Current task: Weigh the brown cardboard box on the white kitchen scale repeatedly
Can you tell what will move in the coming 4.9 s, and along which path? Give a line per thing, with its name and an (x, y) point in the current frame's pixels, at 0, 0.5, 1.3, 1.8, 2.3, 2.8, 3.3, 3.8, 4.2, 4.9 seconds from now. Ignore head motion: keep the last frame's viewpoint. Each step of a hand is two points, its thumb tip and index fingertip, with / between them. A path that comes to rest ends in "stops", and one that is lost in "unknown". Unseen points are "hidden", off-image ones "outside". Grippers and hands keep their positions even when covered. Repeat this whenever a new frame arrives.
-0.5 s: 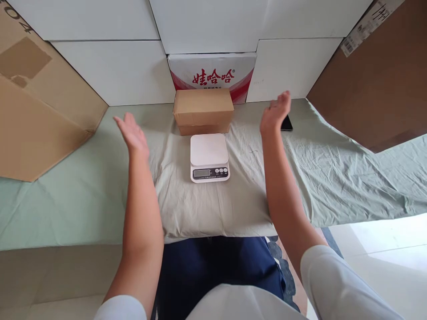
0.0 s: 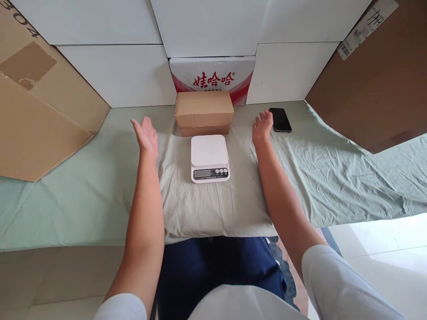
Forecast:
small brown cardboard box: (204, 114) (204, 114) (206, 128) (207, 133) stops
left hand: (124, 120)/(147, 116) (169, 118)/(181, 117) (167, 166)/(177, 143) (168, 167)/(179, 146) (167, 166)/(180, 146) (165, 166)/(177, 145) (111, 159)/(137, 141) (132, 157)/(151, 141) (140, 158)/(155, 140) (146, 157)/(159, 140)

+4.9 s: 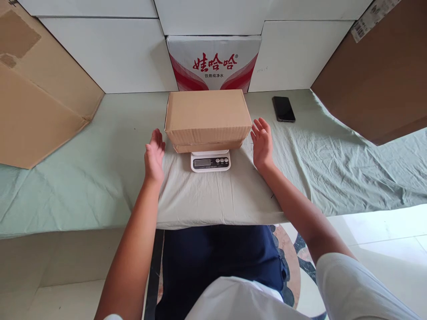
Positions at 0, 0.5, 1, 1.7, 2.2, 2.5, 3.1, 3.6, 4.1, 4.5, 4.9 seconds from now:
small brown cardboard box: (208, 121) (208, 121) (204, 91) (205, 100) (206, 101) (206, 101) (206, 100) (205, 86) (210, 122) stops
left hand: (144, 145)/(158, 127) (161, 145)/(177, 129) (156, 107)/(177, 103) (167, 102)/(182, 102) (142, 103)/(159, 97) (137, 104)/(157, 98) (168, 104)/(181, 102) (172, 103)/(180, 99) (171, 159)/(179, 135) (173, 152)/(179, 129) (172, 151)/(178, 130)
right hand: (262, 129)/(258, 119) (250, 136)/(244, 119) (237, 106)/(238, 90) (227, 105)/(230, 96) (241, 101)/(247, 92) (248, 102)/(252, 95) (230, 105)/(228, 99) (233, 95)/(232, 83) (238, 147)/(240, 124) (238, 142)/(240, 120) (238, 142)/(240, 120)

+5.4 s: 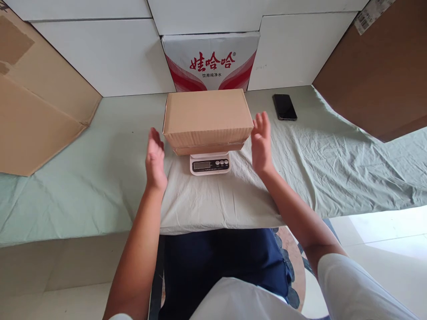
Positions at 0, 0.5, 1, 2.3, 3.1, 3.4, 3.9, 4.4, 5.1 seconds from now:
small brown cardboard box: (208, 122) (208, 122) (208, 122) (207, 93) (205, 101) stops
left hand: (150, 154)/(156, 128) (141, 154)/(152, 130) (144, 155)/(153, 130) (162, 124)/(172, 108) (168, 109)/(179, 104) (132, 110)/(147, 97) (149, 108)/(158, 103) (171, 109)/(180, 104) (172, 111)/(182, 105)
right hand: (257, 134)/(261, 110) (273, 127)/(272, 110) (269, 128)/(268, 112) (242, 110)/(241, 91) (228, 102)/(230, 97) (267, 91)/(270, 86) (260, 96)/(259, 92) (229, 108)/(227, 100) (227, 110)/(227, 100)

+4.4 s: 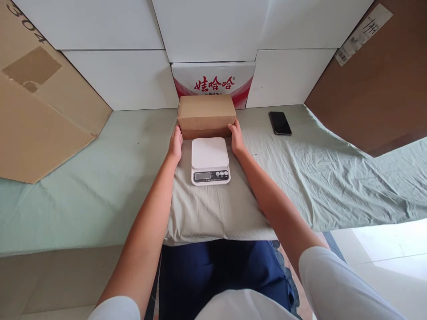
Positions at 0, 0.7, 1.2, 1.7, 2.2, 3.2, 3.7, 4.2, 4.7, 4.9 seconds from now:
small brown cardboard box: (207, 117) (207, 117) (208, 116) (207, 117) (207, 116) (208, 136) stops
left hand: (176, 123)/(185, 118) (177, 125)/(186, 119) (178, 125)/(185, 119) (178, 125)/(186, 119) (178, 126)/(186, 120) (172, 169)/(178, 147) (171, 169)/(178, 147) (172, 170)/(179, 147) (152, 170)/(155, 146) (153, 170)/(156, 146)
right hand: (229, 123)/(228, 116) (227, 125)/(227, 117) (226, 125)/(228, 116) (225, 124)/(227, 116) (224, 125)/(228, 115) (233, 159)/(238, 136) (233, 158)/(238, 136) (233, 158)/(237, 138) (255, 148)/(258, 135) (254, 148)/(257, 136)

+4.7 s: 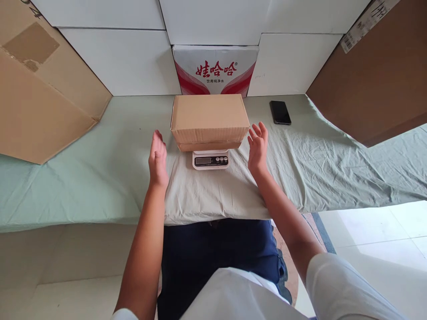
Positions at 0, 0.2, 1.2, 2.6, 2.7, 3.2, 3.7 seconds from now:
right hand: (254, 135)/(258, 123) (254, 135)/(257, 123) (250, 135)/(250, 125) (247, 136)/(246, 126) (247, 136)/(245, 126) stops

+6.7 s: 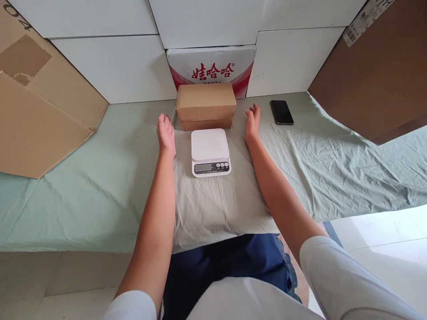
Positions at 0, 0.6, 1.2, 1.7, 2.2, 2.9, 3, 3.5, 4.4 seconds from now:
small brown cardboard box: (206, 107) (206, 107) (206, 107) (206, 107) (204, 94) (209, 128) stops
left hand: (154, 116)/(162, 111) (165, 116)/(170, 111) (175, 116)/(178, 112) (178, 116)/(182, 111) (169, 124)/(171, 109) (175, 164)/(172, 143) (176, 163)/(172, 143) (178, 163)/(173, 142) (158, 164)/(158, 142)
right hand: (248, 109)/(251, 102) (248, 108)/(250, 104) (228, 113)/(232, 104) (225, 115)/(228, 105) (232, 114)/(235, 91) (234, 152)/(240, 127) (234, 152)/(240, 127) (236, 150)/(240, 125) (250, 143)/(257, 123)

